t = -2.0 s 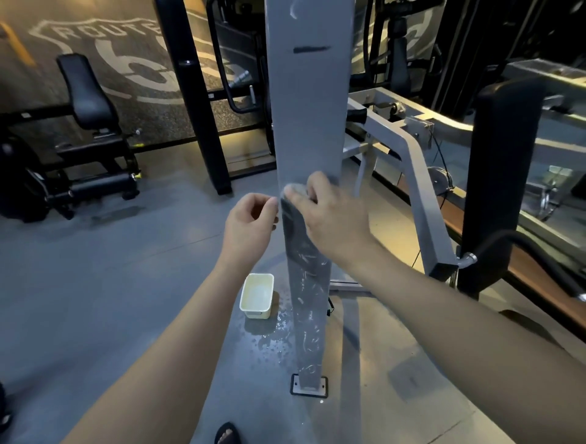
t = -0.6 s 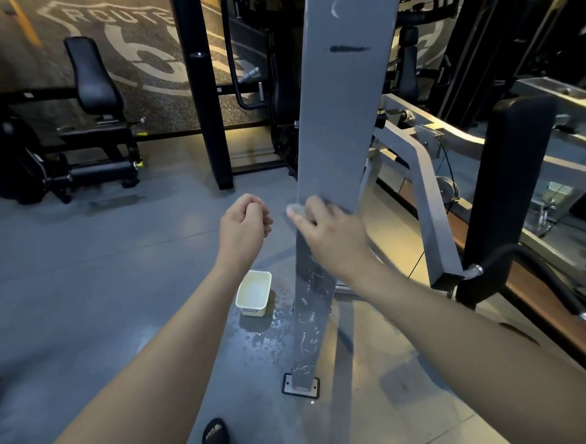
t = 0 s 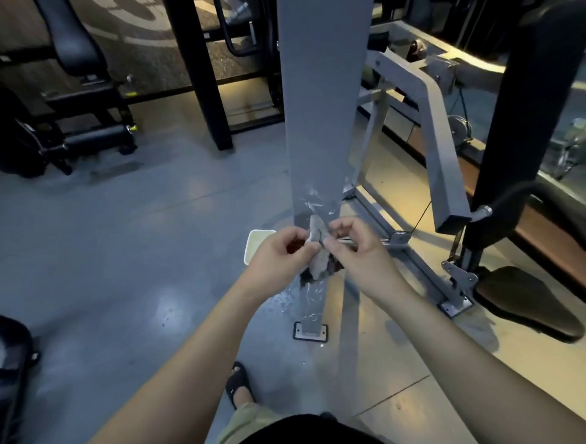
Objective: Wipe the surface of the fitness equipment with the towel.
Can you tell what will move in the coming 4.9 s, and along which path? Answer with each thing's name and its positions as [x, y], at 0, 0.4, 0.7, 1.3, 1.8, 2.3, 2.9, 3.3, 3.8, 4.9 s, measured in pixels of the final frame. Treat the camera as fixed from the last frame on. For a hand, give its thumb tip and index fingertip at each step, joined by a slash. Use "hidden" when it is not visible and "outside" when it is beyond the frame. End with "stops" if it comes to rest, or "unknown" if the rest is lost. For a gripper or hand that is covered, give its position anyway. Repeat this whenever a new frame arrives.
purple and grey towel: [318, 249] [311, 262] [308, 270] [310, 261] [343, 252] [318, 170] [320, 167] [313, 129] [317, 177] [319, 211]
left hand: [315, 243]/[314, 248] [293, 240]/[316, 255] [290, 247]/[302, 258] [291, 231]/[291, 233] [334, 246]/[332, 241] [308, 172]/[295, 149] [297, 166]/[298, 176] [284, 124]/[283, 134] [300, 175]/[303, 174] [287, 174]/[281, 175]
right hand: [326, 236]/[329, 227] [344, 243]/[336, 233] [326, 268]/[330, 272] [326, 249]/[326, 257] [353, 231]/[359, 236] [336, 173]/[328, 152] [343, 170]/[338, 171] [341, 117]/[347, 131] [332, 177]/[334, 184] [324, 210]/[324, 211]

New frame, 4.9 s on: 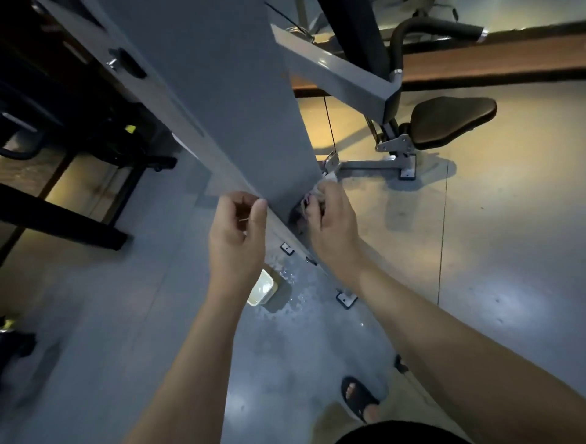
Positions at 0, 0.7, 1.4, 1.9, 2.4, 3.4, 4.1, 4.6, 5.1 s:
purple and grey towel: [311, 200] [288, 143] [326, 211] [311, 208] [290, 214] [322, 230] [333, 234] [315, 190] [276, 179]
left hand: [258, 199]/[257, 206] [254, 198]/[259, 213] [262, 198]/[255, 207] [266, 205]/[262, 211] [265, 204]/[261, 211] [280, 216]/[276, 225] [288, 222]/[284, 226] [282, 221]/[284, 232] [245, 215]/[256, 235]
right hand: [315, 195]/[315, 195] [297, 123]/[302, 138] [335, 203]/[326, 216] [319, 200]/[312, 217] [304, 204]/[305, 219] [330, 223]/[321, 234] [338, 230]/[329, 238] [326, 188]/[319, 199] [292, 172]/[290, 188]

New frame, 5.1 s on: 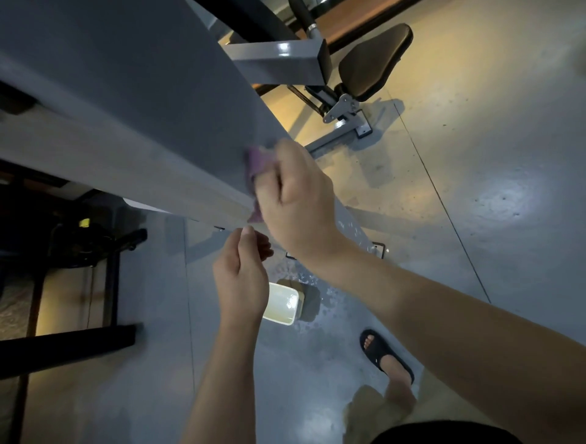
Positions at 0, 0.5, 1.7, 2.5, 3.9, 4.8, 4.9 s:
purple and grey towel: [257, 172] [233, 136] [345, 220] [337, 234] [349, 235] [346, 238] [355, 240]
left hand: [243, 232]/[265, 247] [223, 224]/[248, 240] [312, 230]/[309, 240] [321, 235]/[318, 246] [322, 233]/[318, 245] [341, 248]/[340, 265] [340, 248]/[340, 264]
right hand: [270, 154]/[276, 175] [241, 119]/[252, 149] [348, 216]/[344, 230] [346, 226]/[344, 242] [355, 226]/[351, 234] [353, 229]/[351, 241] [361, 232]/[359, 244]

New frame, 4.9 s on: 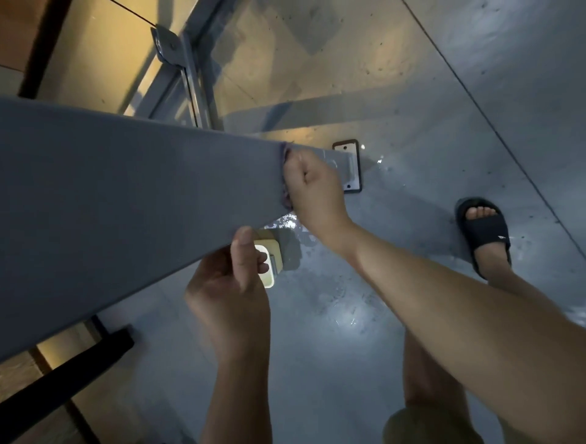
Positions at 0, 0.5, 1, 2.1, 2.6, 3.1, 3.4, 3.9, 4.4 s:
purple and grey towel: [287, 177] [308, 173] [296, 169] [328, 174] [342, 164] [338, 161] [322, 159] [339, 154] [331, 154]
left hand: [235, 233]/[260, 258] [262, 222]/[275, 249] [266, 221]/[276, 240] [301, 197]/[315, 226] [316, 192]/[324, 213] [322, 194]/[313, 208] [317, 192]/[316, 210] [313, 198]/[311, 214] [309, 199]/[310, 220]
right hand: [294, 154]/[297, 182] [309, 150]/[307, 170] [300, 147]/[303, 173] [335, 180]/[331, 188] [345, 165]/[343, 174] [340, 152]/[339, 169] [325, 149]/[325, 165] [341, 149]/[339, 165] [332, 142]/[327, 161]

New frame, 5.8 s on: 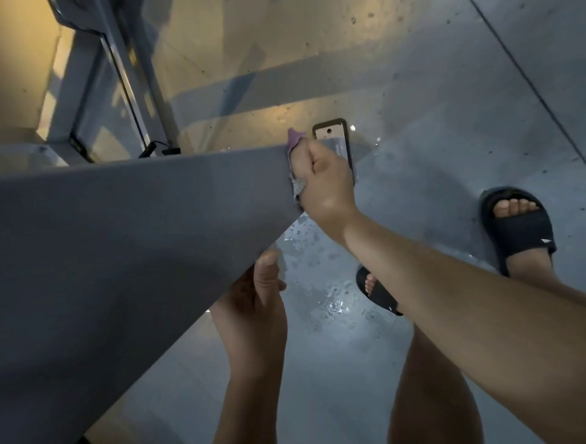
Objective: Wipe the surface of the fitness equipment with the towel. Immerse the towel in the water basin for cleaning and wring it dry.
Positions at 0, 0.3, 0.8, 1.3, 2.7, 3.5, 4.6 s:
purple and grey towel: [295, 163] [323, 151] [304, 266] [489, 338] [406, 341] outside [190, 331]
left hand: [264, 250]/[278, 272] [275, 238]/[286, 256] [290, 324]/[301, 326] [536, 401]/[477, 388] [295, 381]/[308, 339] outside [192, 340]/[193, 337]
right hand: [305, 160]/[307, 175] [325, 149]/[327, 162] [292, 219]/[317, 266] [472, 281]/[486, 339] [534, 311]/outside outside [180, 328]/[180, 325]

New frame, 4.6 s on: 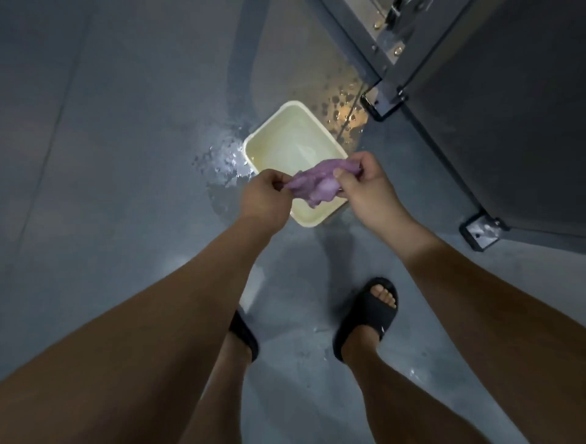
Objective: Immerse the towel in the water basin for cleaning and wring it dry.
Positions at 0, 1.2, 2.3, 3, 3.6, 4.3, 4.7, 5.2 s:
purple and grey towel: [320, 181] [301, 164] [296, 171] [295, 162] [291, 161] [291, 165] [303, 166] [296, 165]
left hand: [288, 187]/[291, 185] [300, 161]/[301, 171] [293, 164]/[292, 167] [297, 149]/[299, 160] [288, 155]/[290, 157] [285, 163]/[291, 166] [292, 150]/[281, 153] [293, 165]/[296, 163]
right hand: [334, 166]/[340, 163] [302, 146]/[306, 154] [298, 172]/[295, 172] [303, 135]/[297, 155] [295, 140]/[289, 161] [295, 160]/[292, 169] [313, 173]/[313, 174] [299, 170]/[307, 161]

